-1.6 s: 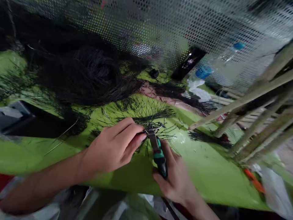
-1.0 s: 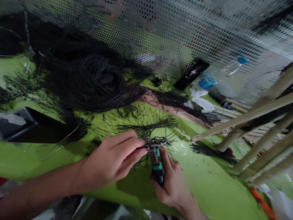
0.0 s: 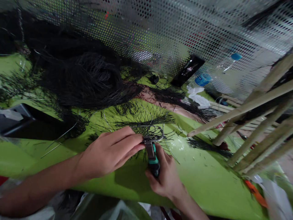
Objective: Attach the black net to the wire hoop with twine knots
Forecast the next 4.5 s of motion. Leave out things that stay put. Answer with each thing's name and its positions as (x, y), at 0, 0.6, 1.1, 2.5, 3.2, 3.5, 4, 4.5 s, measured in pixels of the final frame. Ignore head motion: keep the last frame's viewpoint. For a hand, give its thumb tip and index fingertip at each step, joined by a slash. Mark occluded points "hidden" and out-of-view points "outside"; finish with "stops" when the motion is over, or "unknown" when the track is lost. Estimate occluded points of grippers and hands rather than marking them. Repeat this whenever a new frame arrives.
green-handled pliers: (152, 158) (149, 151) hidden hidden (154, 160) (153, 160) (153, 159) (153, 158)
wire hoop with black net: (149, 137) (142, 133) (133, 136) (147, 148) (145, 137) stops
left hand: (140, 143)/(142, 142) (135, 134)/(138, 138) (135, 118)/(134, 130) (145, 149)/(150, 146) (143, 147)/(142, 152) (144, 149)/(142, 151) (145, 149)/(141, 151) (143, 148)/(140, 155)

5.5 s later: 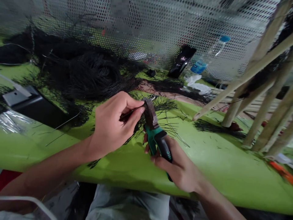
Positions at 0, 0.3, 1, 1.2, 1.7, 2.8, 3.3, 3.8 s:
green-handled pliers: (156, 134) (157, 137) (157, 137) (154, 133) (205, 133) outside stops
wire hoop with black net: (143, 105) (145, 105) (132, 98) (130, 97) (133, 106) hidden hidden hidden
left hand: (141, 107)/(140, 110) (143, 108)/(141, 120) (138, 113)/(144, 119) (139, 109)/(139, 115) (135, 96)/(138, 93) unknown
right hand: (153, 156)/(148, 144) (152, 158)/(148, 146) (150, 158)/(147, 143) (148, 154)/(147, 143) (199, 140)/(200, 141) unknown

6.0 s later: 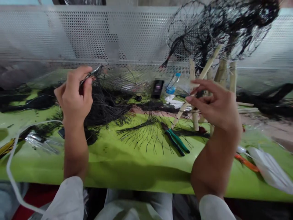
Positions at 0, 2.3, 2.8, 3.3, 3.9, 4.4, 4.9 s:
red and yellow scissors: hidden hidden (164, 94) (178, 89) (166, 93) (161, 95) (167, 93)
wire hoop with black net: (96, 82) (127, 113) (124, 110) (130, 115) (135, 120) (137, 127) (135, 122)
left hand: (91, 79)/(91, 69) (129, 106)/(137, 102) (123, 108)/(132, 101) (127, 111)/(135, 102) (145, 121)/(147, 114) (141, 121)/(147, 120) (142, 118)/(143, 119)

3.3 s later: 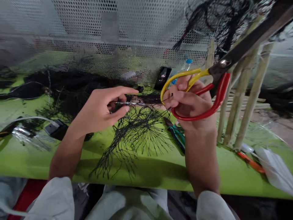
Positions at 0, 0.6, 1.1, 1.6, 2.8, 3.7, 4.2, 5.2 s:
red and yellow scissors: (213, 76) (190, 82) (181, 85) (190, 82) hidden (149, 134) (148, 133) (163, 97)
wire hoop with black net: (130, 111) (136, 117) (139, 126) (137, 120) (127, 124) (131, 136) (132, 137) (101, 99)
left hand: (127, 107)/(138, 95) (149, 119)/(152, 110) (144, 119)/(151, 118) (146, 116)/(147, 116) (135, 107)/(131, 113) (134, 113)/(132, 120) (131, 114)/(133, 122) (99, 88)/(101, 86)
right hand: (168, 92)/(181, 90) (159, 96)/(168, 95) (154, 104)/(162, 101) (162, 100)/(171, 97) unknown

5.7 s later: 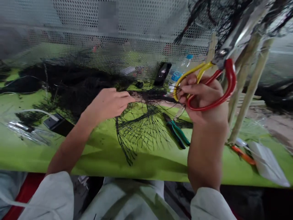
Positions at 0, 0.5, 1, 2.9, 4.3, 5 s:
red and yellow scissors: (216, 68) (187, 74) (188, 79) (141, 137) (153, 118) (208, 90)
wire hoop with black net: (126, 113) (137, 114) (132, 120) (125, 115) (125, 115) (123, 121)
left hand: (126, 101)/(133, 100) (136, 103)/(139, 101) (140, 112)/(141, 114) (128, 114)/(128, 116) (130, 114)/(131, 117) (130, 115)/(129, 113)
right hand: (180, 87)/(191, 85) (163, 89)/(172, 87) (165, 89)/(174, 89) (134, 136)/(143, 142) (142, 120)/(146, 124) (181, 88)/(186, 88)

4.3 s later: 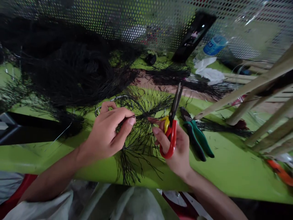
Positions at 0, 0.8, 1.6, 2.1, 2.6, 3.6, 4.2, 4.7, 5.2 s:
red and yellow scissors: (171, 124) hidden outside (245, 96) (156, 162) hidden (149, 155) (147, 153) (160, 110)
wire hoop with black net: (124, 119) (120, 131) (116, 139) (117, 123) (118, 122) (118, 120) (118, 120) (117, 120) (102, 139)
left hand: (132, 118)/(134, 124) (133, 123)/(131, 118) (130, 124)/(134, 121) (125, 114)/(127, 119) (124, 111)/(127, 117) (133, 122)/(133, 124) (135, 126)/(136, 129) (135, 124)/(135, 129) (99, 118)/(105, 118)
right hand: (152, 127)/(157, 130) (290, 76)/(292, 75) (232, 89)/(255, 91) (238, 99)/(225, 103) (161, 179)/(143, 174) unknown

